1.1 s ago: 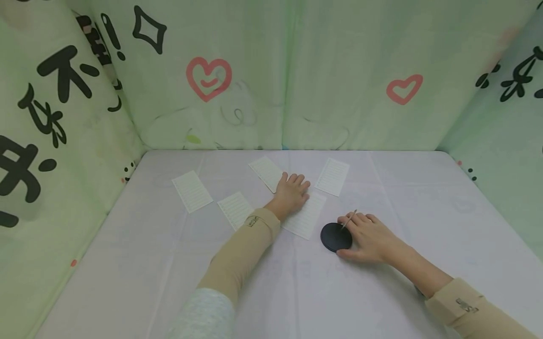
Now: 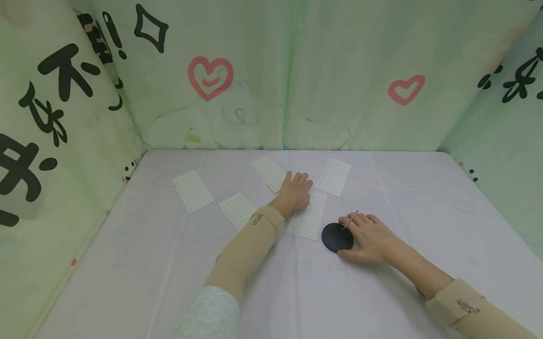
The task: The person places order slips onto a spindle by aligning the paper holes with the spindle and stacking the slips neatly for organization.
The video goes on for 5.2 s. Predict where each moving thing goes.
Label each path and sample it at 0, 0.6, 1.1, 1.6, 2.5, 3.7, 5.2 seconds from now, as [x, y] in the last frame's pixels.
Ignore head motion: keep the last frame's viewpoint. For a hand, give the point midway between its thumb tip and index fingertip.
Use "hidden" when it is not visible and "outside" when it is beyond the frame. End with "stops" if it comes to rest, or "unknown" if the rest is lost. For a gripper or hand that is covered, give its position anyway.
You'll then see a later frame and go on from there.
white lined order slip: [307, 216] [308, 216] [308, 214] [307, 210] [326, 216] [331, 223] [330, 230]
left hand: [316, 189] [320, 188] [323, 186] [312, 180] [323, 184] [324, 219] [316, 236]
right hand: [345, 235] [345, 235] [345, 234] [345, 235] [372, 187] [363, 196] [367, 210]

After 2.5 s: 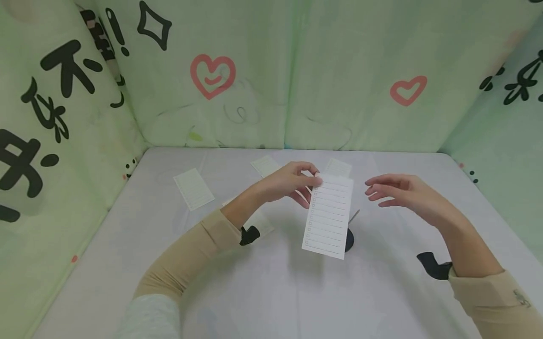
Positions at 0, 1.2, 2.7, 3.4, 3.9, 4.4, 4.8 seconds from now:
white lined order slip: [328, 216] [333, 223] [332, 230] [326, 235] [320, 243] [318, 248] [317, 249]
left hand: [325, 184] [325, 218] [317, 236] [310, 239] [306, 247] [305, 250] [303, 251]
right hand: [374, 187] [365, 196] [368, 211] [361, 218] [355, 227] [351, 233] [349, 235]

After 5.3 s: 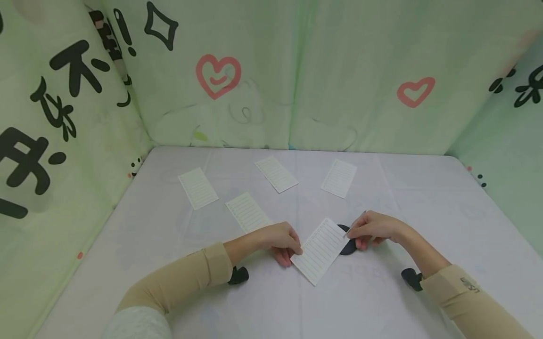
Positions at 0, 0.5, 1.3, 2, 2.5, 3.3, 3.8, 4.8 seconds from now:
left hand: [306, 253] [292, 236] [250, 204] [246, 201] [247, 201] [247, 200] stops

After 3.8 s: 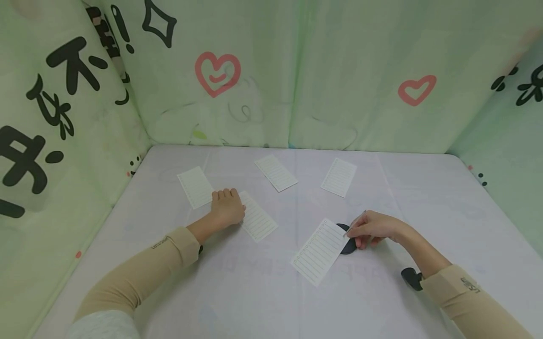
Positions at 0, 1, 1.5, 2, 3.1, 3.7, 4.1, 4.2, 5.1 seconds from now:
white lined order slip: [320, 252] [320, 252] [320, 252] hidden [311, 262] stops
white lined order slip: [256, 217] [255, 217] [263, 207] [285, 213] [336, 222] [343, 227] [342, 227] [341, 223] [339, 224]
left hand: [246, 199] [250, 197] [262, 187] [278, 189] [329, 194] [342, 195] [342, 196] [340, 200] [322, 234]

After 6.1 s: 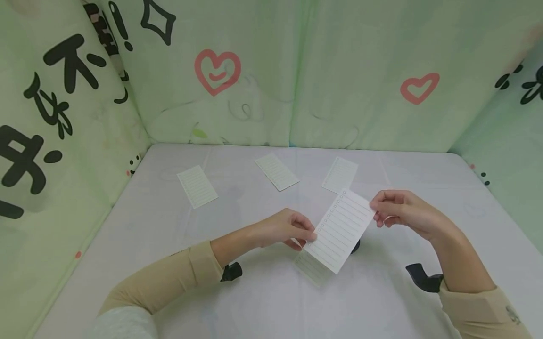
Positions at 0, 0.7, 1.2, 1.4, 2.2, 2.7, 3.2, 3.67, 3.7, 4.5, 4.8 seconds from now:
white lined order slip: [340, 231] [336, 228] [336, 228] [336, 228] [326, 244] [324, 249] stops
left hand: [321, 237] [319, 235] [319, 234] [319, 234] [310, 248] [309, 251] [307, 251] [305, 251] [305, 251] [289, 233] [272, 216]
right hand: [375, 209] [369, 205] [369, 207] [369, 207] [361, 227] [356, 232] stops

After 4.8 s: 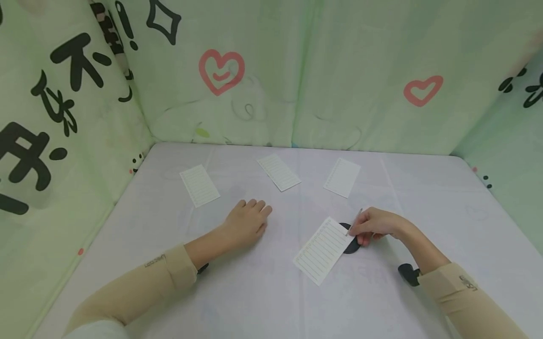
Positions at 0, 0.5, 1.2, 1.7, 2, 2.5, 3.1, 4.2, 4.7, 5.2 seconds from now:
white lined order slip: [199, 186] [199, 186] [199, 186] [199, 186] [199, 186] [204, 185] [206, 184] [218, 183] [248, 188] [276, 203]
left hand: [274, 216] [243, 188] [207, 167] [199, 170] [199, 171] [200, 171] [200, 170] [214, 164] [241, 170] [272, 181]

